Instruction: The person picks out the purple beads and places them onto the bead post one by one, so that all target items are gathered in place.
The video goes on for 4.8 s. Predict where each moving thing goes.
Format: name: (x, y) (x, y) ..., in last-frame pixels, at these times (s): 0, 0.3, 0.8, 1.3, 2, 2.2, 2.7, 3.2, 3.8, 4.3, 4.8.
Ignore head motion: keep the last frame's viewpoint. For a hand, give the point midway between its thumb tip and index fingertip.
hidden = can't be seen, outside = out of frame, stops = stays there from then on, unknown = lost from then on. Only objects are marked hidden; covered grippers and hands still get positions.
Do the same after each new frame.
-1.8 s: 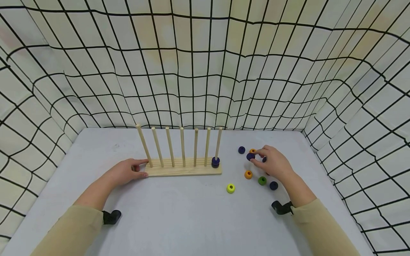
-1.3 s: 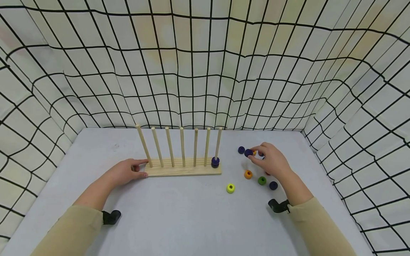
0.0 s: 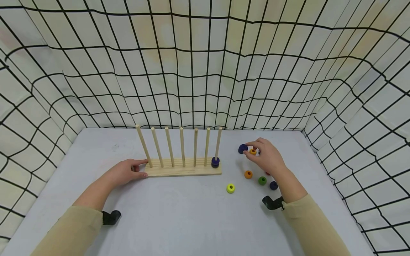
purple bead: (243, 148) (242, 146) (240, 145) (240, 144) (238, 138) (238, 137) (237, 133) (235, 130) (232, 126) (227, 126) (224, 126)
right hand: (237, 149) (236, 148) (234, 146) (233, 145) (231, 140) (231, 138) (230, 134) (228, 132) (226, 128) (221, 127) (217, 128)

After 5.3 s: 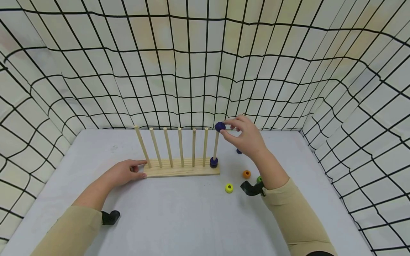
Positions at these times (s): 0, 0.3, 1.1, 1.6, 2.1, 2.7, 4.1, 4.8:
purple bead: (220, 127) (219, 128) (218, 130) (218, 130) (215, 158) stops
right hand: (214, 128) (212, 129) (212, 131) (212, 131) (213, 131) (216, 132) (224, 139) (227, 144)

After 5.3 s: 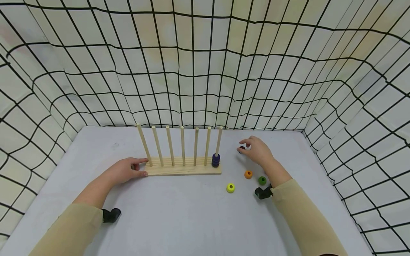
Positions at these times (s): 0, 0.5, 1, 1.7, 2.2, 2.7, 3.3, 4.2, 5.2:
purple bead: (242, 149) (242, 149) (242, 149) (242, 149) (242, 149) (242, 148) (241, 146) (239, 144) (238, 140)

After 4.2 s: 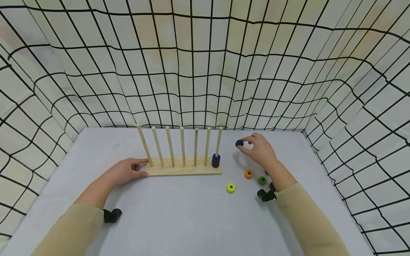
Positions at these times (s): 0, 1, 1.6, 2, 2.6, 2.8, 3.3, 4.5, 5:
purple bead: (239, 144) (238, 140) (237, 137) (237, 133) (234, 129) (233, 128) (228, 127) (222, 127) (220, 129)
right hand: (232, 144) (230, 141) (229, 137) (229, 135) (227, 130) (226, 129) (220, 128) (213, 127) (212, 130)

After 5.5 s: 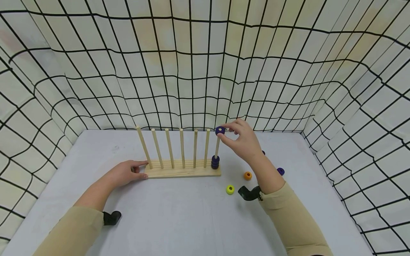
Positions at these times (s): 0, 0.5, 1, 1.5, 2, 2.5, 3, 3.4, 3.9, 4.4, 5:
purple bead: (220, 131) (220, 131) (217, 149) (216, 156) stops
right hand: (211, 132) (211, 132) (212, 132) (214, 132) (222, 136) (237, 142) (249, 146) (253, 149) (254, 151) stops

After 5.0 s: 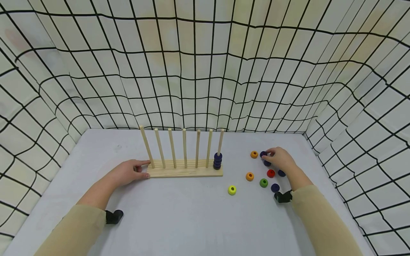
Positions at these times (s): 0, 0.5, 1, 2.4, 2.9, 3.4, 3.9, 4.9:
purple bead: (263, 154) (264, 154) (264, 152) (257, 147) (252, 146) (248, 145) (244, 141) (237, 135)
right hand: (256, 155) (256, 154) (256, 152) (250, 148) (244, 147) (239, 145) (236, 142) (230, 136)

